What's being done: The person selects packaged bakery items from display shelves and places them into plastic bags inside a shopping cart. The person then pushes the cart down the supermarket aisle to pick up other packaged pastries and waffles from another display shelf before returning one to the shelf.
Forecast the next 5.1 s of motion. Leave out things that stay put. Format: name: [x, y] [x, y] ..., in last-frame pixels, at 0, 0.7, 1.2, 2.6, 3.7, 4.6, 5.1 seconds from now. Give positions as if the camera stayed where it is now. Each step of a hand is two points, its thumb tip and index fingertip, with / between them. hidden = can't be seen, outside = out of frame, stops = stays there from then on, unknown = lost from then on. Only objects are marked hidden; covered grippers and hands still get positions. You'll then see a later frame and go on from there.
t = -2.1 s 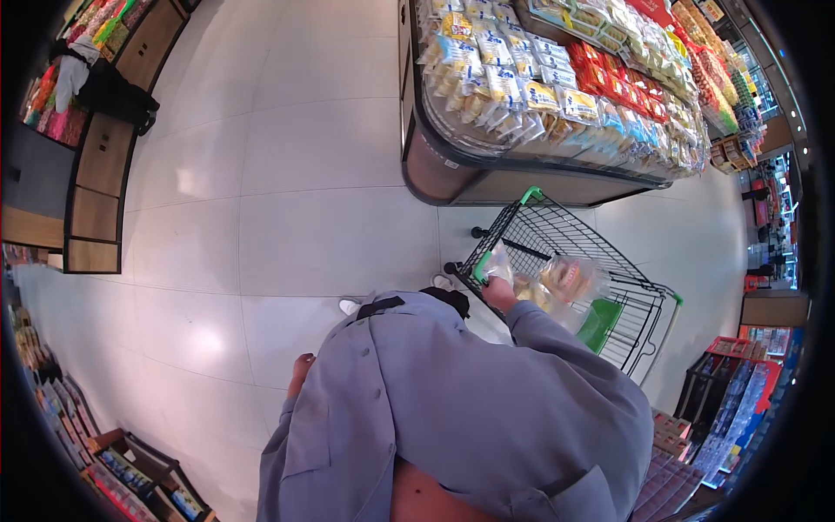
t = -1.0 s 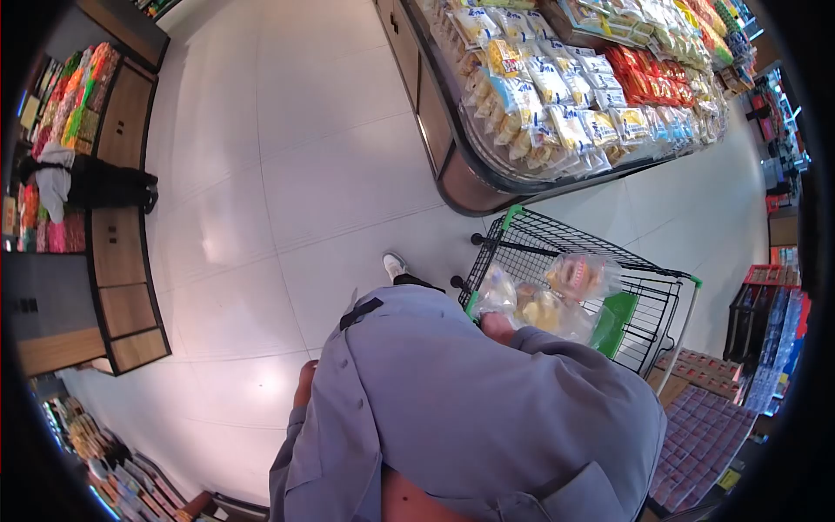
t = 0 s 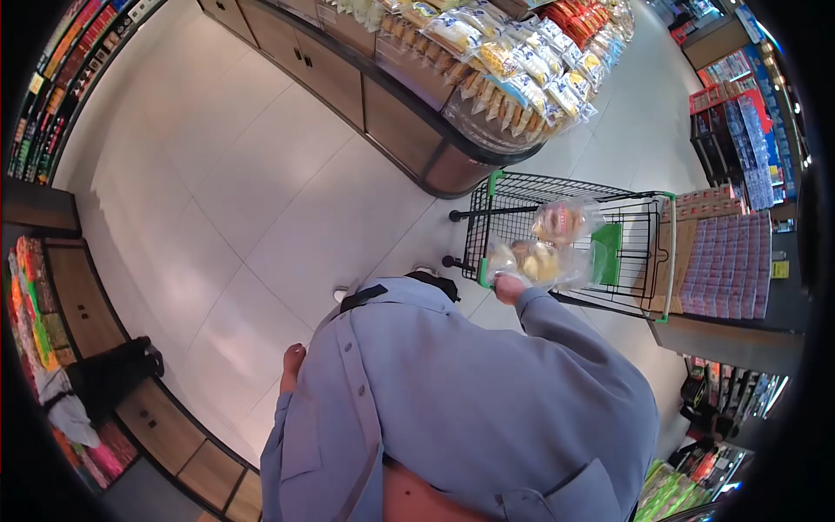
wire shopping cart with green trim: [571, 244] [513, 242] [515, 203] [487, 143] [546, 85] stops
yellow packaged waffle: [496, 60] [496, 60] [496, 60] [496, 60] [496, 60] [496, 60] [540, 37]
left hand: [302, 346]/[301, 343] [271, 301]/[270, 297] [249, 259]/[249, 257] [259, 131]/[261, 131] [309, 89]/[311, 91] [353, 72]/[354, 76] [381, 39]/[381, 47]
right hand: [496, 288]/[495, 287] [422, 263]/[431, 243] [391, 237]/[404, 211] [422, 153]/[453, 155] [481, 92]/[482, 104] [543, 75]/[538, 80] [552, 61]/[549, 66]

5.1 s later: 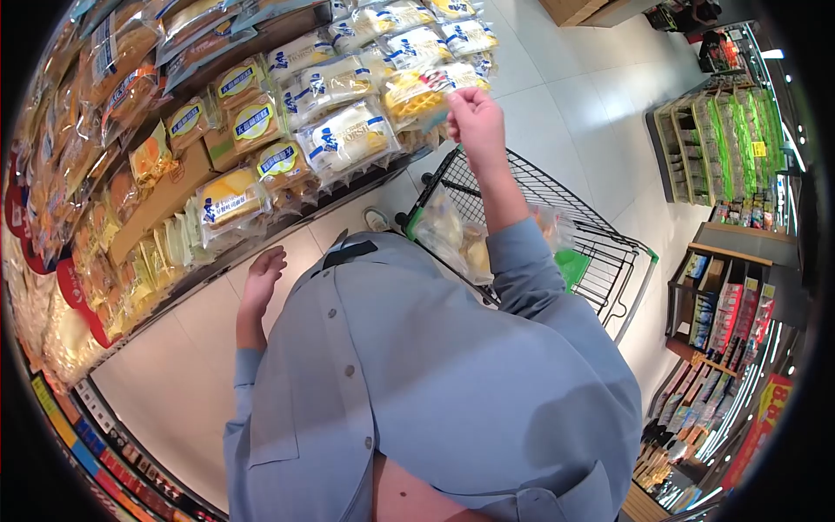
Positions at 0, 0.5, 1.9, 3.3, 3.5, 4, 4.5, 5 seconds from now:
yellow packaged waffle: [420, 94] [314, 203] [276, 211] [292, 205] [298, 189] [271, 200] [295, 214] [286, 199]
left hand: [276, 257]/[279, 248] [267, 234]/[294, 203] [239, 264]/[246, 238] [242, 256]/[254, 223] [245, 247]/[249, 210] [226, 247]/[239, 219] [233, 250]/[250, 220] [239, 247]/[247, 218]
right hand: [452, 95]/[451, 99] [359, 210]/[363, 203] [280, 220]/[272, 221] [305, 211]/[290, 220] [310, 205]/[295, 207] [307, 216]/[303, 185] [313, 222]/[303, 210] [294, 231]/[286, 215]

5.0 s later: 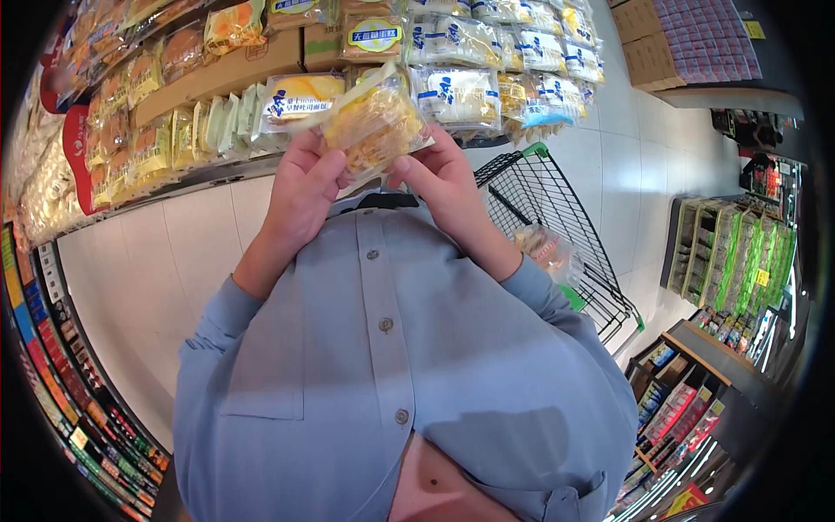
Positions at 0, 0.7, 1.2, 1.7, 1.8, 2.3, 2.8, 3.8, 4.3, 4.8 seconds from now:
right hand: [401, 157]/[393, 137] [408, 133]/[393, 122] [405, 137]/[388, 131] [396, 142]/[382, 143] [397, 140]/[382, 142] [411, 129]/[385, 140] [416, 130]/[387, 140] [415, 134]/[388, 142] [421, 140]/[395, 146] [423, 140]/[396, 148]

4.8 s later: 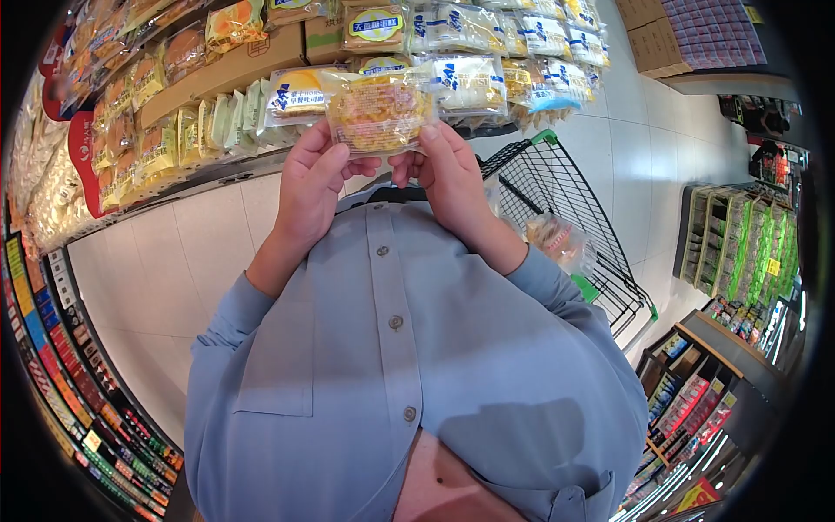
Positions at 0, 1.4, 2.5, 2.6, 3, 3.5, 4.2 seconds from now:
yellow packaged waffle: [380, 111] [490, 146] [474, 146] [484, 145] [559, 99] [550, 88] [525, 83]
left hand: [338, 146]/[352, 113] [449, 136]/[454, 128] [445, 153]/[451, 139] [443, 176]/[450, 164] [474, 141]/[494, 110] [469, 108]/[492, 74] [465, 106]/[486, 75]
right hand: [428, 126]/[400, 135] [528, 153]/[509, 133] [489, 175]/[484, 153] [519, 162]/[514, 142] [579, 98]/[577, 91] [568, 91]/[573, 81] [542, 80]/[550, 76]

